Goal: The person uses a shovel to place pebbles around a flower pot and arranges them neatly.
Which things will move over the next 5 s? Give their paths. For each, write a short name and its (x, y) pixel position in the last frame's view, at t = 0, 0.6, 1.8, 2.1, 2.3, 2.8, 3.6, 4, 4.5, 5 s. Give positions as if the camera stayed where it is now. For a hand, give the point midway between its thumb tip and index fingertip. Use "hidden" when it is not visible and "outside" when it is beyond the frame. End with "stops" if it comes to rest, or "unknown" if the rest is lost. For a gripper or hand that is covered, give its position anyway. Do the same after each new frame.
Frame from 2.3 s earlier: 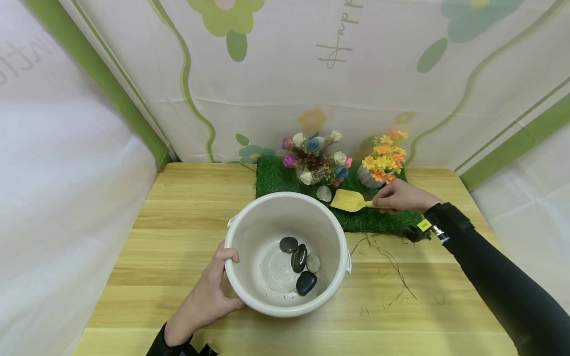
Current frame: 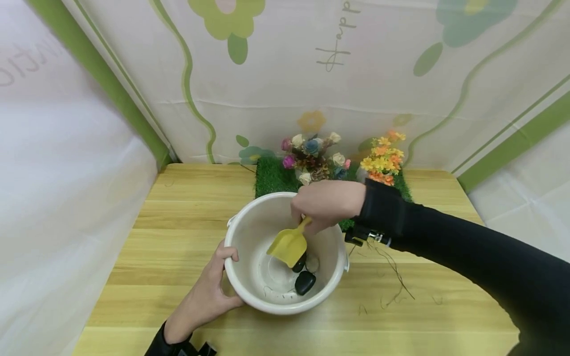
yellow plastic shovel: (291, 243) (301, 252) (294, 272) (290, 274) (286, 275) (281, 276) (279, 271) (279, 266) (280, 262) (285, 250)
broad black pebble: (305, 283) (305, 283) (286, 294) (281, 294) (277, 294) (271, 293) (267, 289) (265, 286) (261, 281) (263, 265)
right hand: (311, 228) (306, 231) (305, 246) (303, 252) (299, 257) (290, 259) (291, 252) (296, 247) (299, 242) (310, 230)

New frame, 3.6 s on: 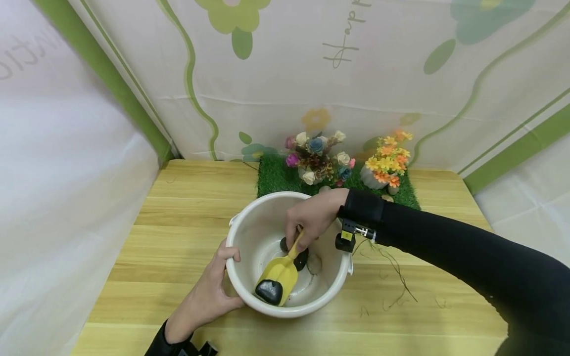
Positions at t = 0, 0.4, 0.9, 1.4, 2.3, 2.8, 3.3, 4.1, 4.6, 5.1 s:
yellow plastic shovel: (281, 273) (282, 268) (283, 265) (289, 252) (326, 197) (344, 189) (341, 201) (332, 199) stops
broad black pebble: (269, 291) (267, 288) (264, 284) (265, 268) (303, 196) (326, 184) (322, 196) (315, 194) stops
right hand: (294, 254) (299, 249) (302, 244) (315, 232) (360, 195) (379, 192) (367, 205) (354, 204) (350, 201) (349, 201)

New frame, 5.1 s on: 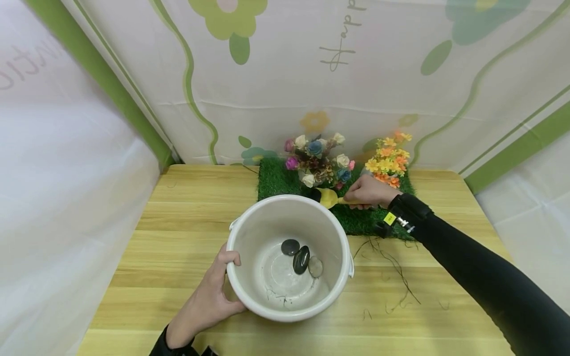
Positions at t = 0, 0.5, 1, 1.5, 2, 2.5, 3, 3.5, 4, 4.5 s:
yellow plastic shovel: (330, 199) (334, 198) (354, 199) (374, 187) (344, 177) (309, 193) (295, 223) (299, 241) (302, 248) (303, 251)
right hand: (349, 203) (357, 202) (384, 202) (414, 190) (386, 175) (344, 182) (313, 209) (313, 223) (308, 227) (303, 232)

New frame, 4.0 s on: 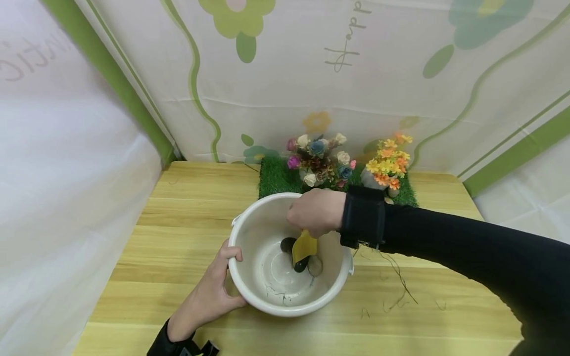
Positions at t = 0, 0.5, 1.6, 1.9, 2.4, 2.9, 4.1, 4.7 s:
yellow plastic shovel: (305, 245) (305, 248) (305, 272) (301, 276) (296, 278) (292, 275) (285, 255) (295, 216)
grey-beige pebble: (315, 265) (315, 265) (301, 297) (296, 299) (293, 297) (288, 297) (268, 278) (274, 227)
right hand: (310, 225) (305, 230) (315, 246) (313, 249) (303, 260) (301, 253) (308, 233) (329, 203)

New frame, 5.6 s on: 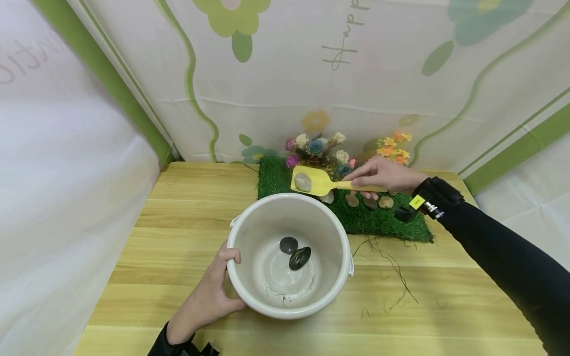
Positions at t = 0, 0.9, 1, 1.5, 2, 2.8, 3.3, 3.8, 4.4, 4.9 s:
yellow plastic shovel: (321, 183) (315, 194) (315, 194) (320, 196) (323, 198) (318, 196) (326, 200) (349, 199) (360, 180) (309, 202)
right hand: (352, 184) (338, 202) (338, 202) (341, 204) (342, 204) (335, 205) (348, 208) (382, 206) (399, 189) (344, 196)

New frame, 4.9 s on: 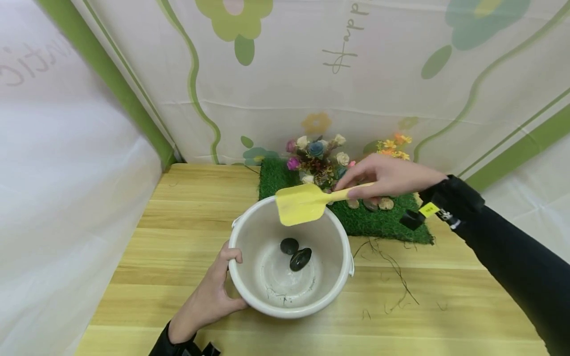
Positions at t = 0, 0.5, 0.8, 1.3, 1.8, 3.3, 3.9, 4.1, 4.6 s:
yellow plastic shovel: (310, 202) (291, 222) (295, 230) (296, 237) (302, 244) (300, 273) (298, 273) (297, 273) (293, 274)
glossy dark oval pebble: (300, 259) (300, 259) (300, 259) (300, 259) (301, 261) (289, 299) (289, 298) (288, 299) (282, 298)
right hand: (345, 196) (315, 208) (313, 216) (303, 221) (301, 226) (310, 244) (308, 244) (307, 245) (305, 251)

